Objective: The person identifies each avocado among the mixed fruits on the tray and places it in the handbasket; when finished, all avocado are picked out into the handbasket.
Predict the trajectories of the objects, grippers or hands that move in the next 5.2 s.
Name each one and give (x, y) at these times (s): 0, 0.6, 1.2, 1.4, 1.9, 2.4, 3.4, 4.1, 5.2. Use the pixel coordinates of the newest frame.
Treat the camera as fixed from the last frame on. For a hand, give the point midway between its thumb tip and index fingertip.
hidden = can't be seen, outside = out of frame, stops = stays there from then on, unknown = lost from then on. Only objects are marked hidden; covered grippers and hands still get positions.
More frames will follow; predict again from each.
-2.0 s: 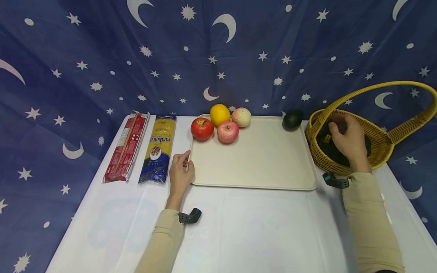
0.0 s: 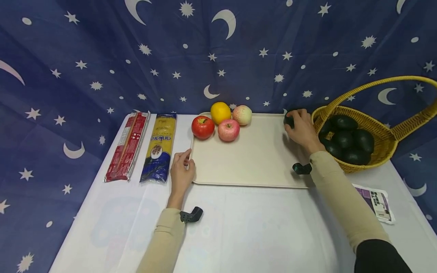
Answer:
dark green avocado: (292, 119) (290, 120) (286, 119) (283, 118) (284, 122) (285, 127) (301, 129) (314, 129) (345, 127)
right hand: (285, 121) (287, 119) (281, 118) (278, 117) (280, 118) (284, 124) (308, 128) (320, 127) (354, 130)

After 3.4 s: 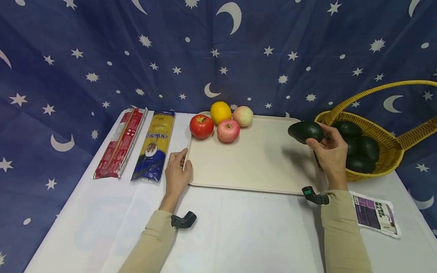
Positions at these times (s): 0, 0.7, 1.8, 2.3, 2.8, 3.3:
dark green avocado: (305, 132) (319, 132) (352, 131) (355, 127) (346, 135) (344, 135)
right hand: (312, 131) (325, 131) (361, 134) (362, 129) (352, 133) (343, 131)

